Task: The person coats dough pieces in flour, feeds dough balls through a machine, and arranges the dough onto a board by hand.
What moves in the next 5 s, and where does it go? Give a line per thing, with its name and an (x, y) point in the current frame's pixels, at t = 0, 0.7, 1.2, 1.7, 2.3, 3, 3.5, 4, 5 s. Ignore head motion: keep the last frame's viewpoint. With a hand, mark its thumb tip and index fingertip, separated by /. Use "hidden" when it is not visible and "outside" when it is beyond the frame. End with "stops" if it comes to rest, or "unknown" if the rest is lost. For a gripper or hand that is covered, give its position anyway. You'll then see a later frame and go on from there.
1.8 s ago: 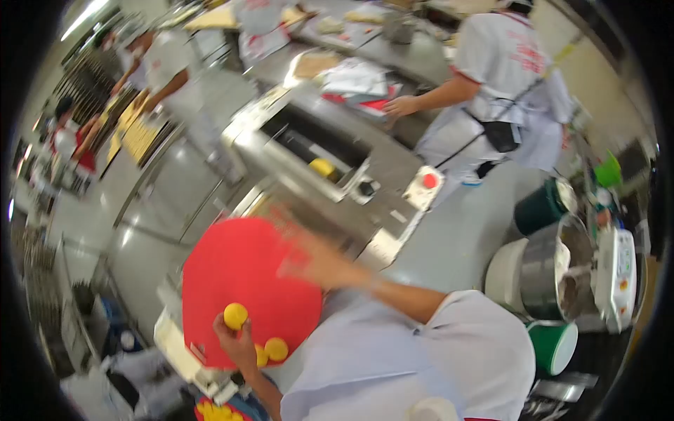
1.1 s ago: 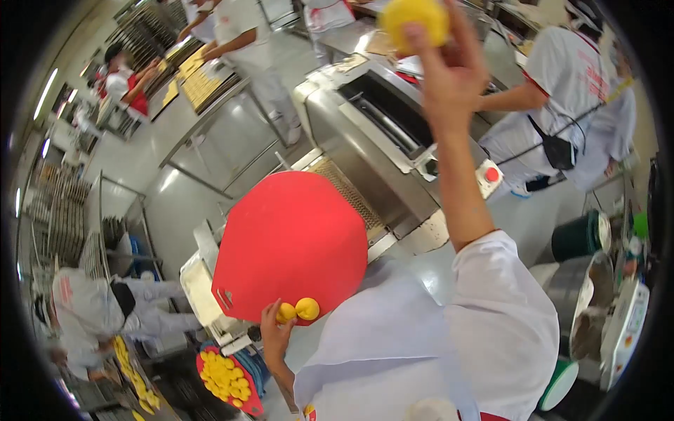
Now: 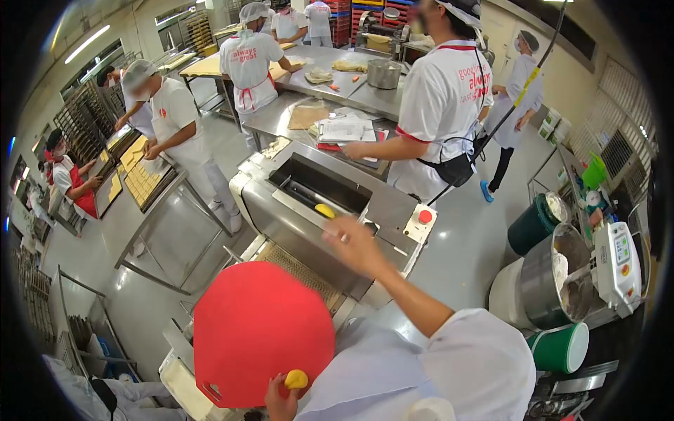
yellow dough ball: (296, 379) (335, 126) hidden hidden hidden hidden hidden hidden hidden
bunch of yellow dough rolls: hidden hidden hidden outside (203, 407) outside (197, 405) (201, 402) (190, 417)
yellow dough roll: hidden hidden hidden hidden hidden (182, 408) (198, 403) (202, 407) hidden
left hand: (296, 389)/(279, 374) (282, 361)/(257, 347) (273, 389)/(256, 383) outside (205, 411)/(202, 416) outside/(170, 420) (189, 412)/(182, 397) (190, 404)/(187, 397) outside
right hand: (325, 239)/(325, 231) (331, 128)/(336, 115) (318, 287)/(311, 285) (225, 378)/(227, 374) outside (182, 413)/(188, 410) (202, 405)/(203, 403) (203, 403)/(204, 401) outside

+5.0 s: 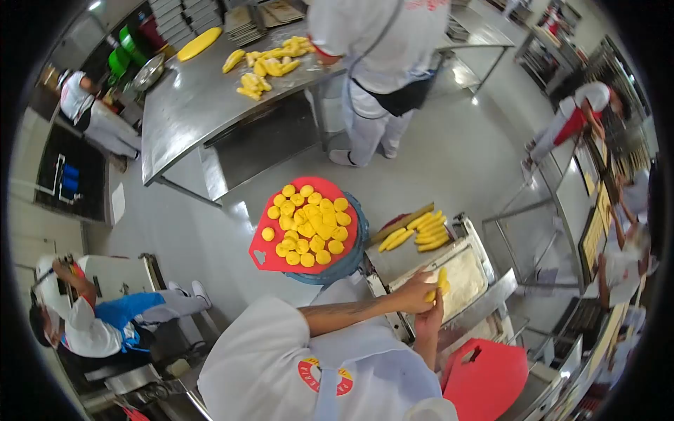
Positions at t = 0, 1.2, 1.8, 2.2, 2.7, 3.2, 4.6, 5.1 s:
bunch of yellow dough rolls: (425, 224) (435, 220) (442, 232) (418, 228) (457, 291) (459, 332) (483, 271) (439, 295)
bunch of yellow dough rolls: hidden hidden hidden hidden hidden hidden (488, 338) (441, 300)
left hand: (430, 300)/(437, 289) (438, 223)/(422, 218) (441, 237)/(440, 227) (422, 225)/(421, 228) (438, 300)/(451, 286) (443, 333)/(453, 322) (479, 278)/(489, 265) (432, 290)/(435, 290)
right hand: (440, 293)/(434, 286) (408, 340)/(408, 337) (415, 325)/(415, 322) (424, 310)/(426, 307) (455, 298)/(451, 290) (456, 344)/(461, 337) (473, 345)/(490, 345) (438, 305)/(436, 300)

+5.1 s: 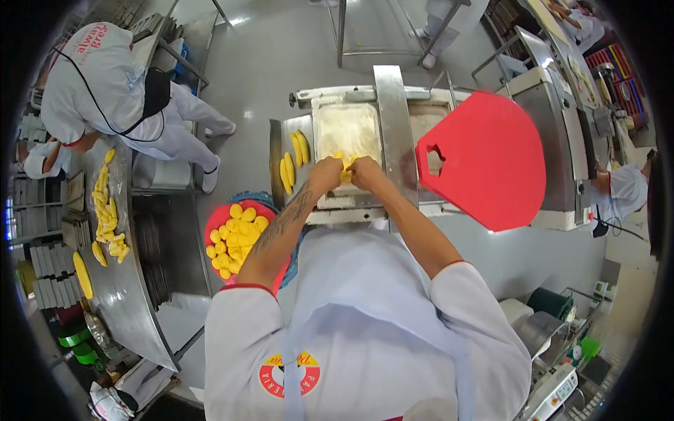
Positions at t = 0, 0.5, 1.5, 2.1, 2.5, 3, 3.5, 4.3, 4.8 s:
bunch of yellow dough rolls: (345, 163) (346, 169) (168, 270) hidden hidden hidden hidden hidden hidden
bunch of yellow dough rolls: (353, 163) (353, 169) (175, 224) hidden hidden hidden hidden hidden hidden
bunch of yellow dough rolls: (293, 161) (293, 161) (293, 161) (293, 161) (293, 159) (292, 146) (293, 146) (321, 178) (332, 174)
left hand: (332, 170)/(336, 167) (336, 179)/(338, 170) (168, 268)/(162, 263) (264, 241)/(264, 239) (293, 169)/(278, 180) (299, 145)/(289, 147) (296, 145)/(291, 142) (328, 195)/(325, 180) (339, 195)/(334, 184)
right hand: (356, 170)/(352, 168) (357, 177)/(353, 171) (173, 225)/(173, 219) (310, 214)/(309, 213) (415, 242)/(414, 238) (407, 284)/(412, 277) (404, 295)/(408, 290) (325, 196)/(323, 183) (366, 188)/(357, 180)

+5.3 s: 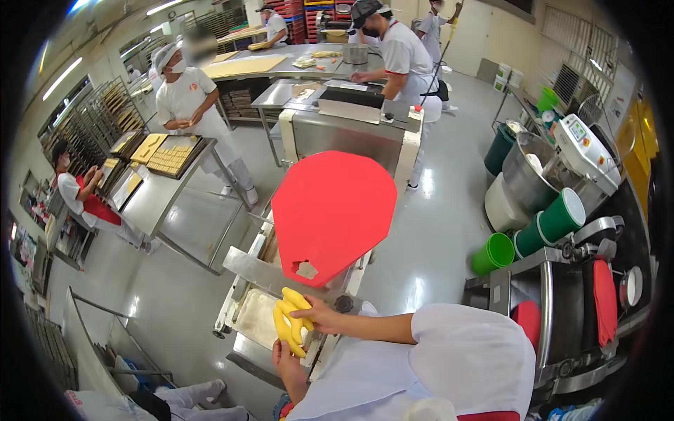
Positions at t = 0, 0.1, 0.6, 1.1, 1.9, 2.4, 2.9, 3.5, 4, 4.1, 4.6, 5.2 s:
bunch of yellow dough rolls: (292, 319) (288, 318) (287, 319) (257, 367) (286, 398) (255, 385) (293, 337) (288, 335) (268, 394) (288, 411) hidden hidden
pair of yellow dough rolls: (298, 305) (297, 302) (290, 308) (300, 321) (306, 359) (270, 319) (294, 334) (298, 327) (283, 324) (286, 332) hidden hidden
left hand: (284, 342)/(288, 337) (272, 348)/(278, 342) (295, 330)/(280, 325) (262, 372)/(251, 366) (286, 401)/(279, 399) (258, 388)/(245, 386) (289, 346)/(287, 340) (289, 343)/(289, 341) (265, 396)/(260, 394) (286, 413)/(281, 412) unknown
right hand: (291, 313)/(292, 300) (293, 309)/(293, 296) (286, 313)/(289, 307) (296, 321)/(294, 324) (303, 357)/(304, 358) (278, 326)/(269, 310) (299, 334)/(294, 331) (306, 328)/(300, 328) (283, 321)/(280, 317) (283, 330)/(280, 326) unknown

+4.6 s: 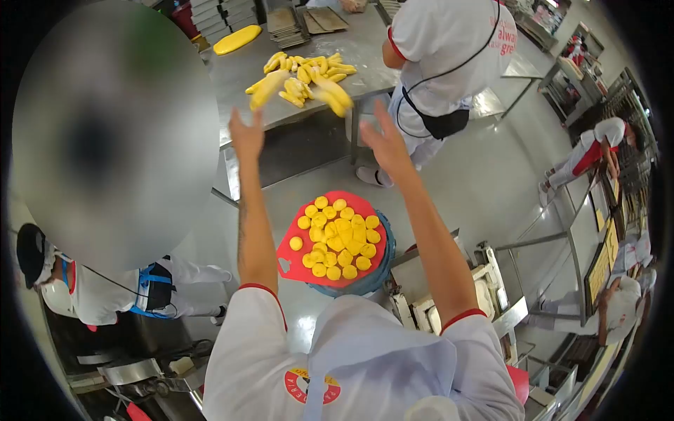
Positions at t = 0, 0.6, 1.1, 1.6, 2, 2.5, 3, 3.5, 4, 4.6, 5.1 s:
red plastic board: (516, 383) (516, 383) (516, 383) outside outside outside outside outside outside outside outside
left hand: (256, 113)/(234, 112) (401, 281)/(402, 279) (470, 337)/(472, 333) (481, 382)/(482, 376) (498, 395)/(500, 393) outside/(480, 419) outside outside outside outside outside
right hand: (367, 123)/(377, 104) (477, 380)/(477, 374) outside outside outside outside outside outside outside outside outside/(299, 418)

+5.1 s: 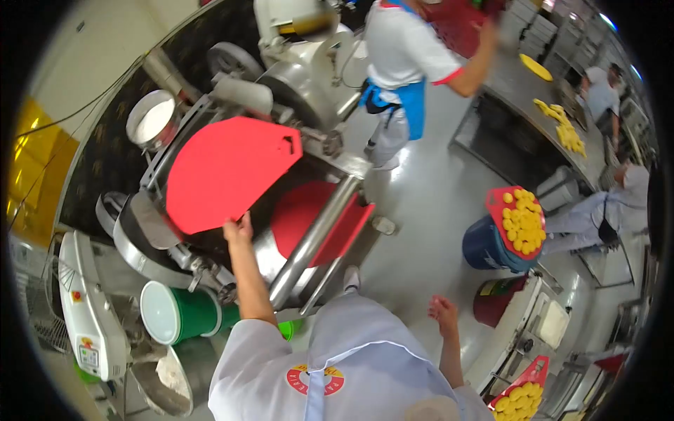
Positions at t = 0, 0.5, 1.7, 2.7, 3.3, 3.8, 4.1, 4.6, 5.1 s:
yellow dough ball: hidden hidden hidden hidden (534, 407) outside hidden hidden hidden
left hand: (223, 210)/(227, 204) (279, 228)/(283, 218) (547, 328)/(547, 326) (555, 389)/(552, 388) (532, 407)/(539, 406) outside outside outside unknown
right hand: (435, 303)/(433, 300) (461, 355)/(458, 354) (534, 419)/outside unknown

